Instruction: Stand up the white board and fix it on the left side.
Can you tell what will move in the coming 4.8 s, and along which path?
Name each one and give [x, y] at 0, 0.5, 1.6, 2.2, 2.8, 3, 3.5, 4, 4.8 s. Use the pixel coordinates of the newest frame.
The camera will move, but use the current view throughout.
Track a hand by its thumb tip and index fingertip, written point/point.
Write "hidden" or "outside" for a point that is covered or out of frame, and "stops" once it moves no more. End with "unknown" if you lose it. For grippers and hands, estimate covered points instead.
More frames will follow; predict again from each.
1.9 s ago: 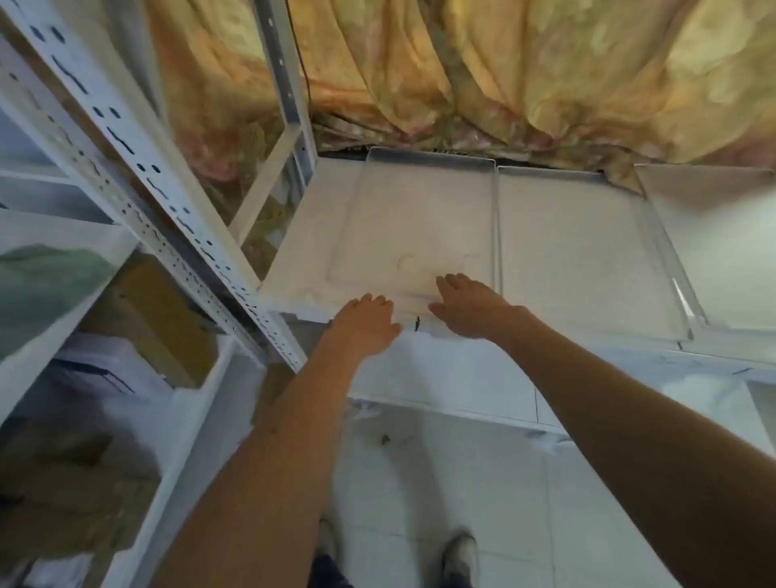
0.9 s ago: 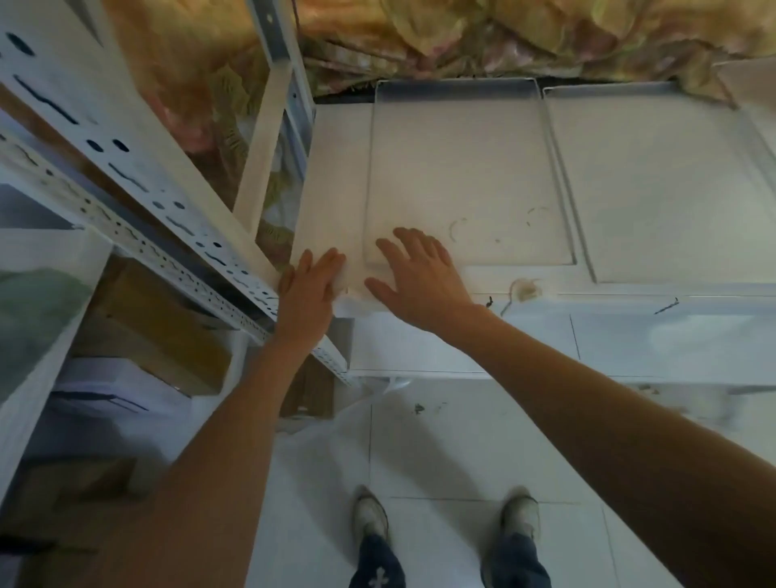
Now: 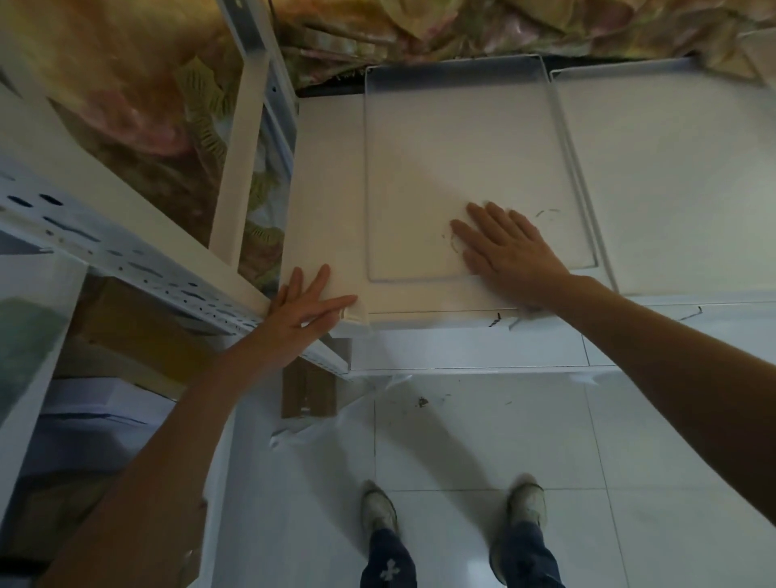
small white plastic clip: [353, 324] [355, 323] hidden hidden hidden hidden [484, 321] [469, 321] [469, 321]
left hand: [338, 311]/[362, 295] [340, 263]/[358, 255] [455, 247]/[445, 223] [523, 242]/[508, 220] [509, 305]/[492, 268] [499, 301]/[494, 269] [495, 299]/[502, 277] [473, 265]/[470, 246] [446, 281]/[459, 239]
right hand: [468, 248]/[458, 219] [443, 257]/[446, 231] [466, 237]/[458, 224] [513, 239]/[503, 232] [514, 244]/[505, 228] [516, 244]/[507, 227] [517, 240]/[506, 224] [517, 239]/[504, 221] [452, 314]/[463, 240]

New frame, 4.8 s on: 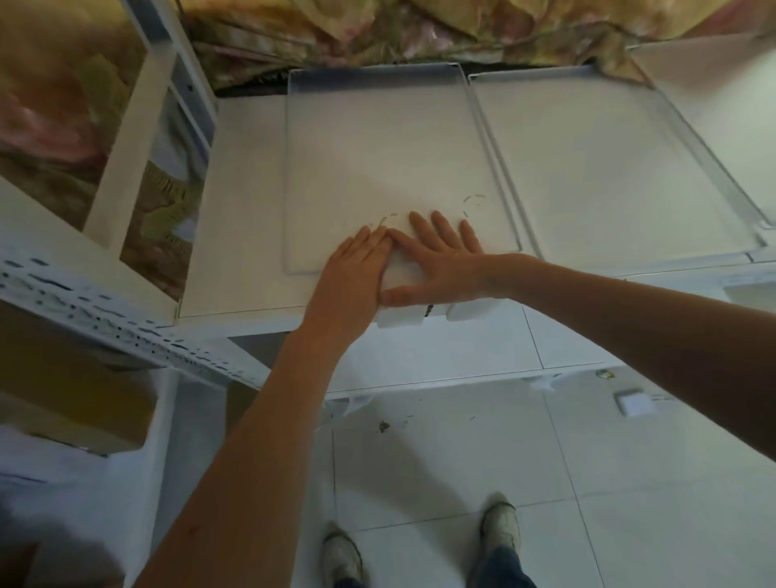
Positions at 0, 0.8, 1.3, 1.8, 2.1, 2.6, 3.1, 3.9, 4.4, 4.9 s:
frosted white divider board: [390, 164] [390, 164] [390, 164] [390, 164] [378, 181] [387, 128] outside [402, 43] [403, 21] [396, 30]
left hand: [377, 270]/[387, 226] [379, 269]/[387, 225] [380, 272]/[386, 226] [358, 265]/[342, 236] [289, 256]/[282, 249] [361, 191]/[340, 170] [452, 80]/[445, 6] [383, 234]/[421, 189] [448, 151]/[427, 123] [423, 171]/[421, 135]
right hand: [381, 301]/[391, 227] [386, 296]/[389, 226] [385, 297]/[389, 228] [444, 236]/[444, 208] [467, 255]/[456, 227] [450, 266]/[472, 199] [434, 221]/[412, 196] [403, 229]/[399, 205] [398, 234]/[400, 220] [396, 236]/[402, 217]

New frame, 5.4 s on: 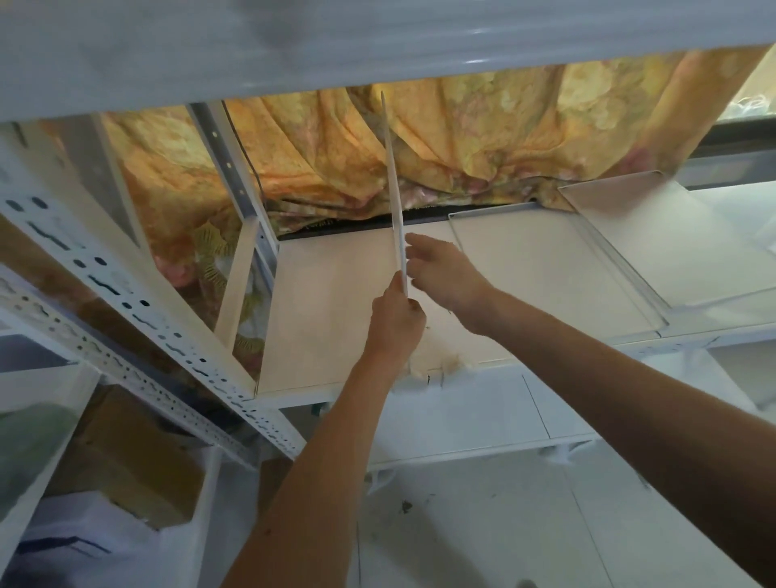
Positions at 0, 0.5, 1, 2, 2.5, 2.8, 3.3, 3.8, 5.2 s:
frosted white divider board: [396, 218] [403, 217] [395, 224] [400, 227] [397, 233] [403, 236] [397, 243] [402, 230] [443, 220]
left hand: [405, 301]/[409, 277] [406, 311]/[415, 321] [412, 331]/[413, 326] [410, 344]/[399, 288] [405, 202]/[397, 187] [411, 203]/[413, 189] [381, 228]/[400, 236] [418, 242]/[428, 230] [480, 239]/[492, 234]
right hand: [406, 268]/[398, 241] [402, 258]/[405, 234] [399, 286]/[395, 280] [382, 293]/[408, 252] [399, 204]/[390, 185] [410, 202]/[394, 181] [403, 202]/[379, 229] [403, 226]/[393, 256] [480, 233]/[473, 260]

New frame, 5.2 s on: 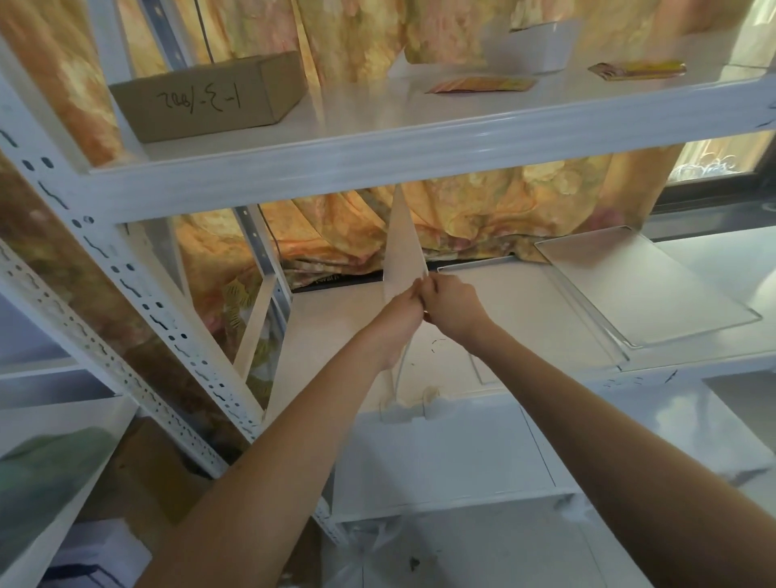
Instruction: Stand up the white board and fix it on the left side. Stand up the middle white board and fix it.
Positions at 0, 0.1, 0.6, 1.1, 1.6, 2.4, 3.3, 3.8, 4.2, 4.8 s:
frosted white divider board: [405, 273] [405, 270] [378, 283] [382, 291] [383, 296] [375, 296] stops
small white plastic clip: [436, 406] [436, 406] [436, 406] [436, 406] [436, 406] hidden hidden hidden hidden [491, 397]
left hand: [427, 285]/[440, 282] [426, 285]/[443, 285] [377, 294]/[395, 291] [371, 284]/[388, 293] [377, 306]/[395, 307] [492, 365]/[498, 367] [450, 391]/[435, 377] [433, 349]/[431, 347] [459, 349]/[437, 347] [468, 356]/[457, 350]
right hand: [426, 282]/[424, 302] [426, 280]/[424, 303] [371, 278]/[366, 301] [392, 283]/[386, 293] [393, 305]/[387, 327] [489, 344]/[475, 333] [524, 372]/[511, 369] [517, 363]/[504, 350] stops

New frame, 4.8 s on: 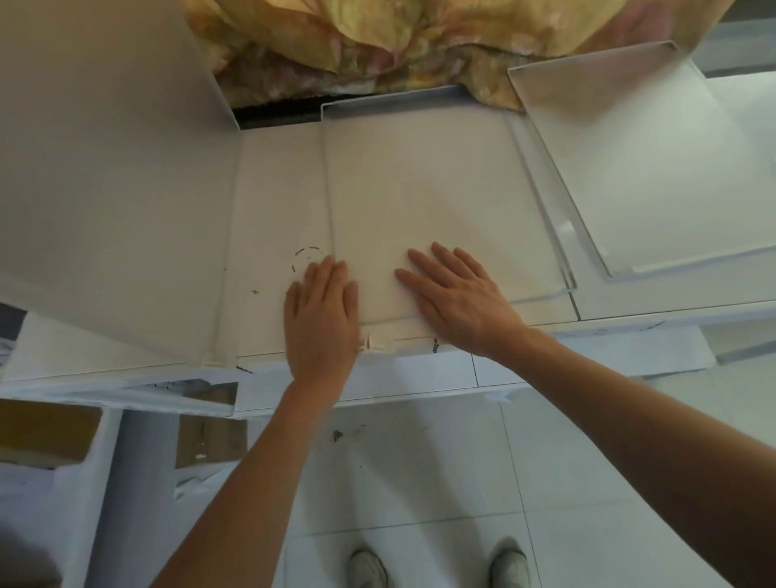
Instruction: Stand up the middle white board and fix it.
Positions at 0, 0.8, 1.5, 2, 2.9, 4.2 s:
frosted white divider board: [434, 200] [428, 209] [432, 207] [437, 205] [436, 228] [416, 185]
small white plastic clip: [376, 348] hidden hidden [411, 345] [414, 346] [412, 369]
left hand: [343, 286]/[334, 269] [333, 276]/[324, 251] [333, 275]/[324, 254] [368, 272]/[361, 264] [380, 274]/[368, 251] [301, 213]/[315, 202]
right hand: [421, 294]/[406, 272] [342, 344]/[383, 267] [392, 335]/[387, 272] [436, 294]/[434, 253] [428, 340]/[427, 258] [478, 304]/[450, 230]

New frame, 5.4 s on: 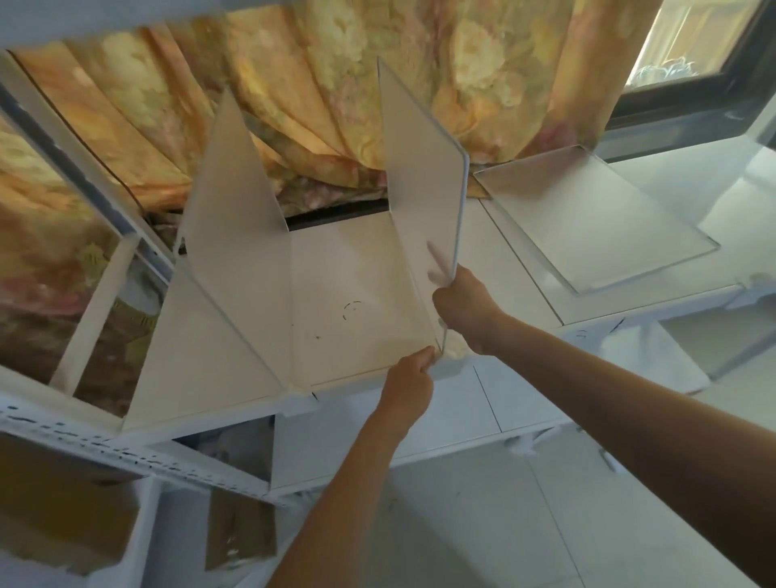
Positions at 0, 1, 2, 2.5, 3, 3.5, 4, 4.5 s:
frosted white divider board: [427, 200] [416, 201] [428, 188] [430, 209] [417, 215] [433, 199] [447, 175] [459, 179]
left hand: [424, 364]/[448, 357] [423, 371]/[439, 345] [439, 327]/[440, 321] [446, 342]/[447, 314] [440, 348]/[438, 342] [441, 173]/[446, 173] [478, 229]/[499, 229] [522, 218]/[504, 215]
right hand: [445, 297]/[429, 254] [443, 291]/[429, 242] [431, 248]/[440, 268] [439, 276]/[433, 264] [431, 276]/[427, 271] [448, 132]/[436, 142] [475, 176]/[455, 136] [509, 175]/[488, 134]

